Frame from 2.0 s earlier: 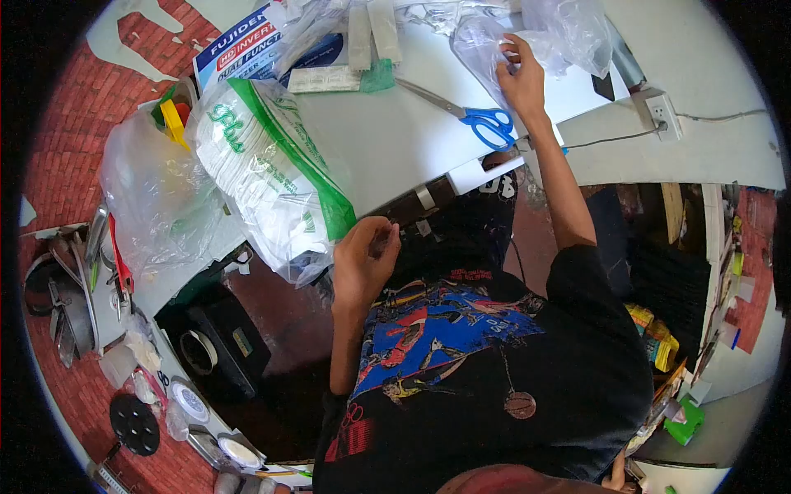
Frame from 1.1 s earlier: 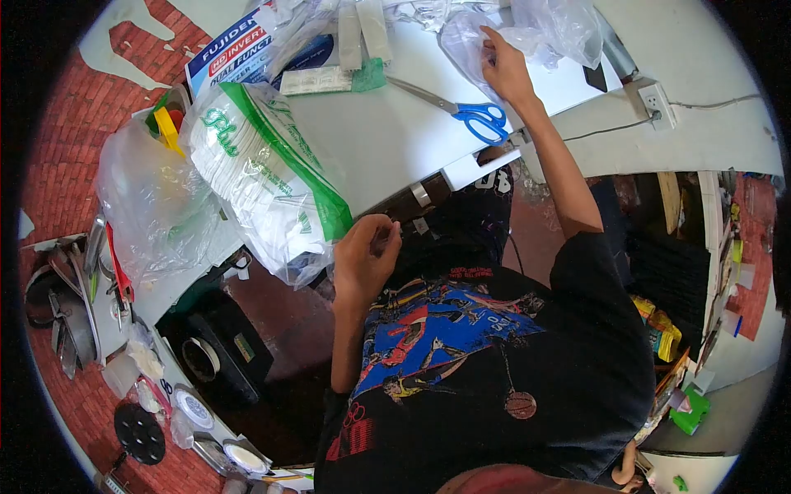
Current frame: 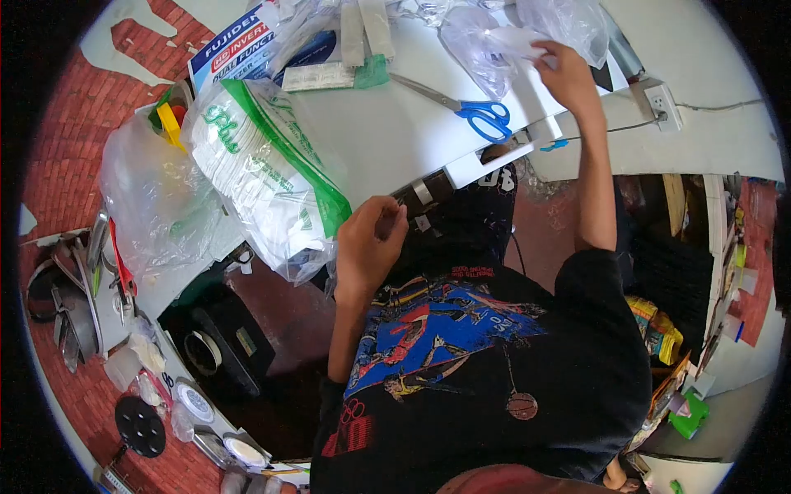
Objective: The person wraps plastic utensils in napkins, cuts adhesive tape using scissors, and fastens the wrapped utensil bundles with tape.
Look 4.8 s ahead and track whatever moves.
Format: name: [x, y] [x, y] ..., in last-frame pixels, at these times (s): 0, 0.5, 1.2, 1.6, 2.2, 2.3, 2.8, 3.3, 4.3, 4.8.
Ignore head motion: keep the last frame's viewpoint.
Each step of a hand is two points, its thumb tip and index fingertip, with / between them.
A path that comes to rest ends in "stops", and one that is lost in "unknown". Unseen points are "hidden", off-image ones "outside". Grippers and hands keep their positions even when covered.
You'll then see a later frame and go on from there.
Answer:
white plastic spoon: [522, 47] [535, 128] [453, 150] [432, 152] [410, 176] [404, 187] [398, 189] [385, 168] [375, 128] [373, 129]
narrow clear plastic sleeve: [386, 225] [390, 202] [397, 197] [400, 187] [404, 183] [404, 188] [403, 187] [446, 128] [444, 117] [441, 120]
left hand: [402, 212]/[393, 209] [410, 192]/[398, 185] [409, 195]/[404, 173] [406, 192]/[401, 172] [407, 190]/[402, 174] [410, 190]/[406, 173] [408, 190]/[404, 171] [382, 183]/[380, 151] [444, 128]/[448, 111] [443, 129]/[445, 113]
right hand: [536, 62]/[533, 42] [539, 136]/[535, 125] [442, 165]/[439, 152] [431, 162]/[431, 149] [427, 172]/[422, 147] [422, 180]/[419, 156] [419, 189]/[416, 177] [517, 99]/[519, 96] [571, 25]/[560, 19] [555, 12]/[556, 10]

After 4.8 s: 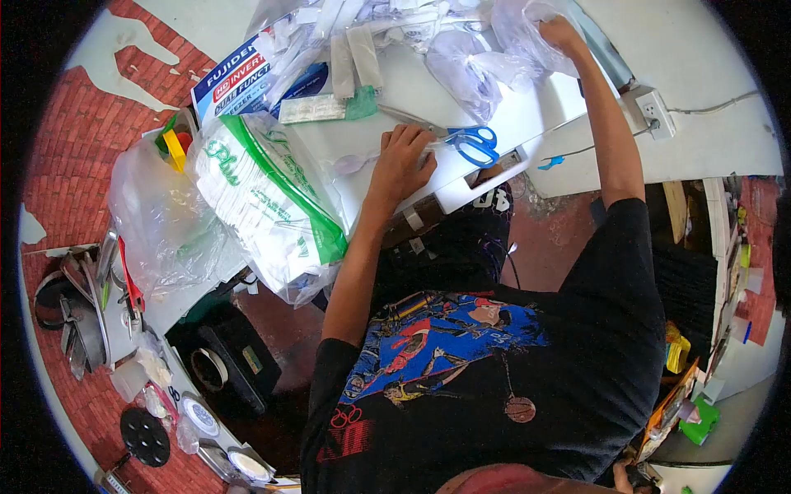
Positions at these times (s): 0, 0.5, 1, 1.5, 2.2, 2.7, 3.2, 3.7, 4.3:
white plastic spoon: [363, 159] [362, 167] [351, 175] [357, 172] [369, 174] [366, 174] [367, 179] [373, 179] [376, 181]
white plastic fork: hidden hidden hidden [609, 63] [512, 154] [505, 150] [486, 156] [478, 157] [469, 162]
narrow clear plastic sleeve: [428, 148] [427, 153] [414, 161] [423, 156] [431, 167] [427, 170] [425, 172] [444, 164] [440, 174]
left hand: [430, 156]/[432, 141] [435, 160]/[432, 141] [424, 167]/[420, 150] [428, 166]/[425, 144] [433, 177]/[432, 155] [432, 182]/[433, 161] [432, 178]/[434, 165] [436, 175]/[442, 169] [445, 183]/[447, 161]
right hand: [542, 27]/[542, 25] [534, 47]/[533, 41] [540, 32]/[542, 28] [632, 88]/[625, 78] [529, 146]/[527, 154] [521, 138]/[521, 144] [499, 150]/[498, 155] [485, 157]/[482, 160] [486, 157]/[483, 159]

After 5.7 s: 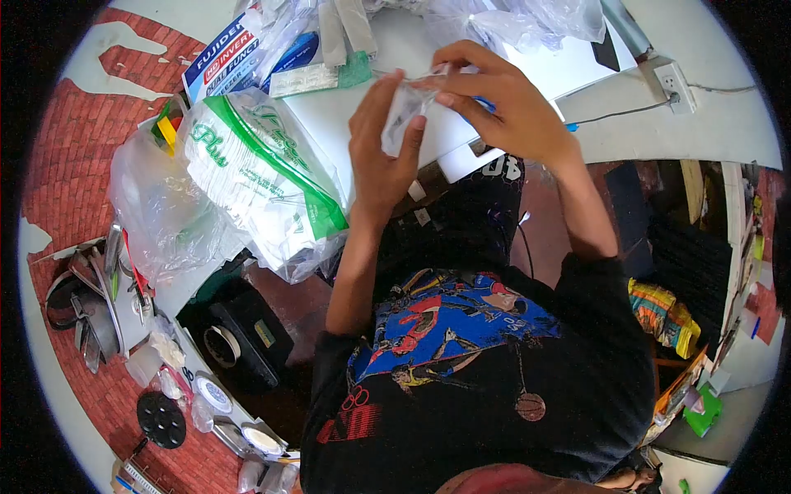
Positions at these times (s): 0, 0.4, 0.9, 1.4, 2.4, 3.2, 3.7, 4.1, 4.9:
white plastic spoon: [400, 123] [405, 101] [392, 121] [372, 130] stops
white plastic fork: [405, 116] [402, 98] [396, 119] [374, 129] stops
narrow clear plastic sleeve: [409, 105] [406, 80] [417, 111] [395, 129] stops
small green-edged packet of plastic sleeves: hidden hidden hidden [324, 78] [348, 87] [382, 83] [390, 90] [394, 89] [373, 89]
left hand: [423, 117]/[400, 78] [422, 116]/[390, 74] [366, 141]/[367, 106] [320, 99]/[316, 67] [333, 97]/[336, 77] [350, 108]/[370, 70] [339, 80]/[396, 51] [337, 79]/[399, 50] [342, 104]/[379, 58]
right hand: [445, 101]/[425, 88] [416, 47]/[401, 29] [483, 114]/[477, 108] [411, 89]/[410, 81] [380, 74]/[372, 71] [416, 85]/[405, 83] [421, 91]/[387, 98] [430, 91]/[414, 93] [387, 96]/[389, 101]

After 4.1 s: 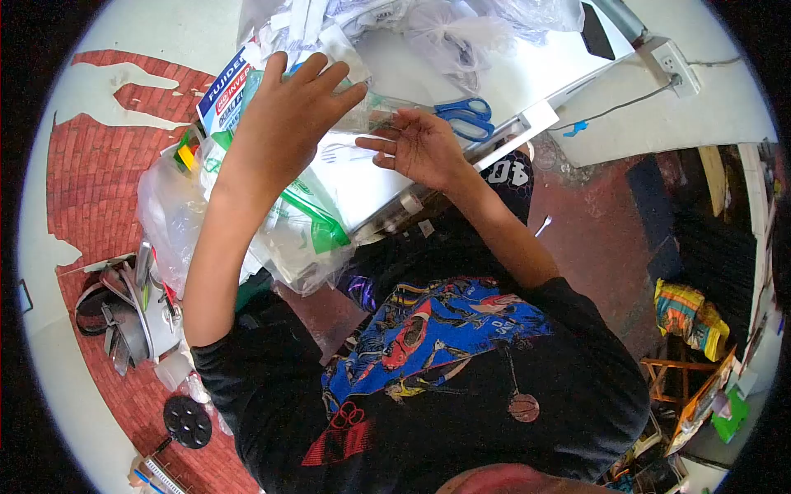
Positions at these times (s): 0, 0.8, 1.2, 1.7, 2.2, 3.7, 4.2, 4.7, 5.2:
small green-edged packet of plastic sleeves: [361, 116] [353, 114] [348, 114] [349, 117] [331, 117] [307, 125] stops
narrow clear plastic sleeve: hidden hidden hidden hidden [386, 100] [420, 220] [411, 231] [394, 249] [400, 250]
left hand: [309, 114]/[358, 80] [330, 130]/[354, 85] [327, 130]/[368, 94] [326, 130]/[361, 113] [315, 133]/[337, 106] [418, 245]/[420, 211] [360, 250]/[363, 249] [378, 248]/[373, 224] [376, 244]/[373, 240]
right hand: [404, 110]/[386, 114] [367, 119]/[372, 123] [371, 114]/[369, 119] [378, 111]/[378, 113] [437, 75]/[439, 84] [451, 223]/[453, 205] [488, 197]/[482, 167] [403, 242]/[395, 238] [407, 272]/[391, 245]

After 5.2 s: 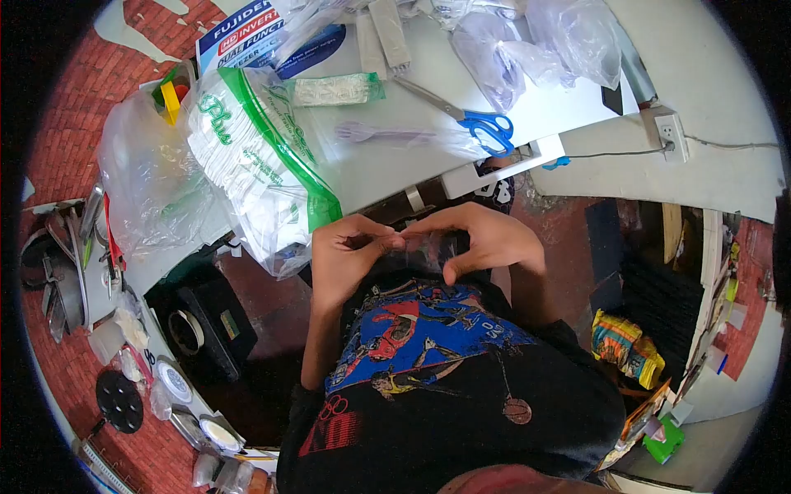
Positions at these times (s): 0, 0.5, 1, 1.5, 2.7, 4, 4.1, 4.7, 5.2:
narrow clear plastic sleeve: [423, 247] [381, 229] [366, 218] [349, 225] [354, 216] [385, 231] [383, 233] [377, 218] [399, 196]
left hand: [394, 236]/[391, 231] [332, 216]/[328, 197] [300, 215]/[286, 203] [268, 217]/[253, 207] [272, 235]/[259, 225] [375, 236]/[375, 221] [368, 231]/[363, 206] [387, 222]/[379, 195] [382, 198]/[372, 169]
right hand: [432, 271]/[412, 240] [428, 234]/[421, 230] [427, 213]/[420, 210] [430, 236]/[418, 228] [439, 201]/[435, 198] [402, 243]/[392, 230] [406, 237]/[403, 238] [397, 234]/[387, 223] [401, 199]/[394, 159]

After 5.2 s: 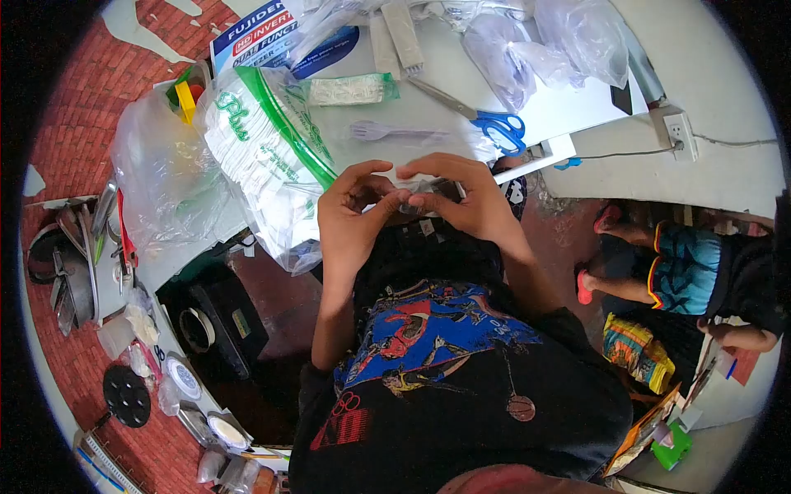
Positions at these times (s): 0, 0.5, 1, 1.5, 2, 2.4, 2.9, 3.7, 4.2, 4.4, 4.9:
narrow clear plastic sleeve: [414, 191] [420, 187] [413, 182] [410, 187] [411, 195] [412, 186] [386, 210] [423, 203] [411, 204] [409, 199] [406, 197]
left hand: [398, 193]/[387, 165] [418, 197]/[416, 191] [416, 199]/[412, 195] [412, 199]/[409, 193] [411, 200]/[403, 197] [370, 218]/[375, 211] [294, 239]/[295, 230] [411, 212]/[409, 195] [408, 209]/[403, 198] [405, 205]/[397, 199] [401, 204]/[398, 192]
right hand: [416, 194]/[410, 154] [417, 177]/[416, 143] [429, 187]/[414, 158] [428, 186]/[418, 174] [426, 192]/[422, 183] [458, 143]/[457, 154] [478, 153]/[471, 164] [410, 242]/[404, 231] [408, 211]/[427, 239] [415, 209]/[431, 230] [409, 204]/[423, 228]

